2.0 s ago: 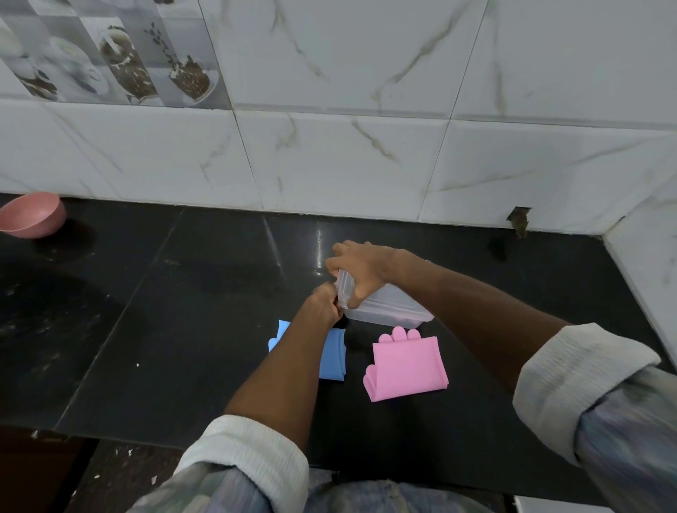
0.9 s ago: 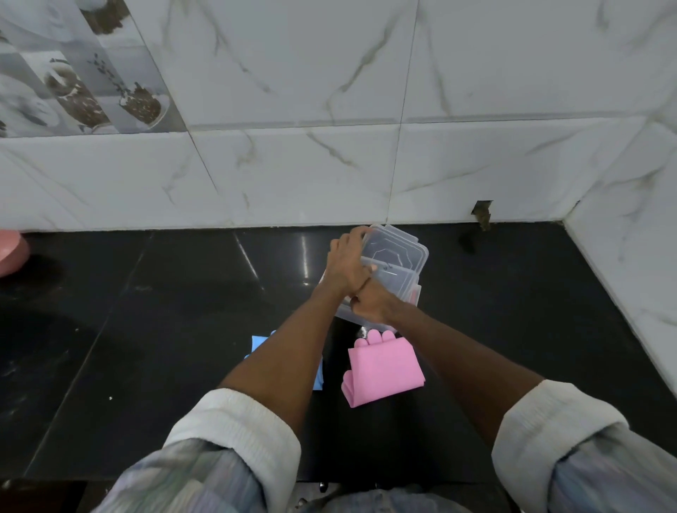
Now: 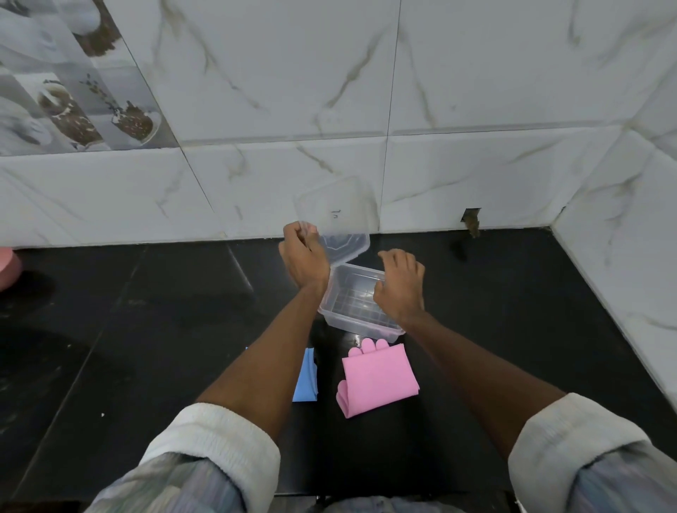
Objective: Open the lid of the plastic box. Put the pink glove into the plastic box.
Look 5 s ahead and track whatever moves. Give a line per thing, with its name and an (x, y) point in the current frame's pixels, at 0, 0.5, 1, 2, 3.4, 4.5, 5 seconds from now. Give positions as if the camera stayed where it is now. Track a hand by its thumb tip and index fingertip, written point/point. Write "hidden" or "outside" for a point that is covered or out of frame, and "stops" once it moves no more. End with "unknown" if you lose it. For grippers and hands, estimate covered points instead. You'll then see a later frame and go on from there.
clear plastic lid: (333, 222) (279, 267) (271, 296) stops
clear plastic box: (363, 303) (355, 305) (349, 308) stops
folded pink glove: (379, 378) (379, 378) (379, 378) (373, 377) (358, 300) (351, 301) (336, 311)
left hand: (309, 227)/(307, 229) (291, 282)/(296, 278) (286, 303)/(294, 297) (364, 383)/(337, 376) (338, 286)/(323, 297) (338, 293)/(325, 286) (320, 317)/(326, 312)
right hand: (383, 284)/(384, 254) (382, 286)/(370, 267) (365, 284)/(356, 267) (389, 363)/(407, 351) (376, 291)/(383, 283) (370, 290)/(367, 286) (358, 314)/(350, 313)

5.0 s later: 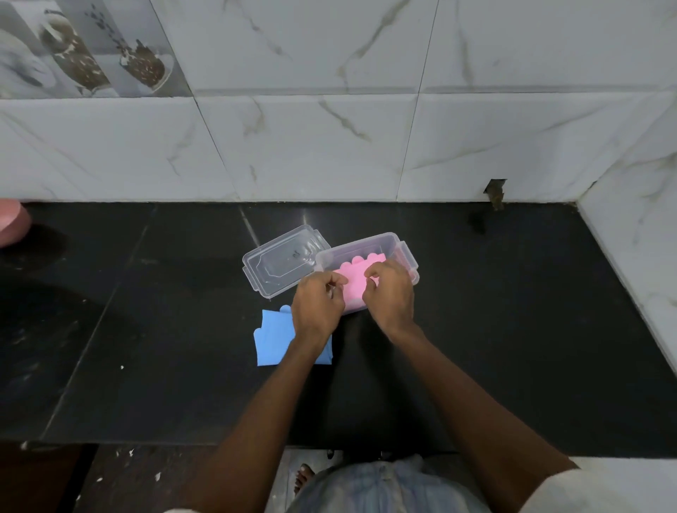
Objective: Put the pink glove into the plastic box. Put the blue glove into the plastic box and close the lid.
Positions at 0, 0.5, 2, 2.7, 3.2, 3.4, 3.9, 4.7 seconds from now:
clear plastic lid: (287, 260) (287, 260) (287, 260) (287, 260) (287, 260) (287, 260) (285, 265) (335, 269)
clear plastic box: (365, 272) (365, 272) (365, 272) (365, 272) (365, 272) (354, 295) (353, 314) (348, 318)
folded pink glove: (359, 278) (368, 313) stops
folded blue glove: (288, 337) (290, 339) (370, 273) (373, 291) (345, 315) stops
left hand: (338, 284)/(344, 280) (274, 334)/(257, 318) (342, 268)/(331, 268) (353, 289)/(337, 270) (311, 288)/(316, 283) (281, 297)/(286, 290) (274, 298)/(270, 290) (269, 247)/(285, 257)
right hand: (377, 283)/(369, 282) (315, 336)/(331, 335) (391, 272)/(386, 266) (371, 283)/(369, 271) (367, 280)/(363, 292) (343, 270)/(338, 272) (324, 303)/(322, 306) (407, 257)/(364, 266)

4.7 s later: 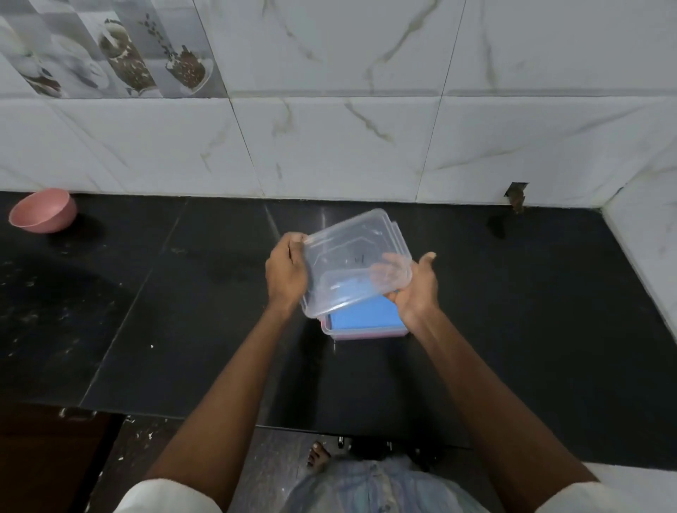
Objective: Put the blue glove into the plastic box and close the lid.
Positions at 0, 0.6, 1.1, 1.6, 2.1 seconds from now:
clear plastic lid: (354, 262) (369, 299) stops
left hand: (294, 237)/(307, 247) (328, 276)/(327, 269) (322, 269)/(326, 266) (322, 262)/(326, 268) (327, 266)/(334, 268)
right hand: (425, 253)/(382, 260) (405, 278)/(414, 270) (407, 285)/(416, 276) (408, 281)/(401, 264) (393, 273)/(395, 257)

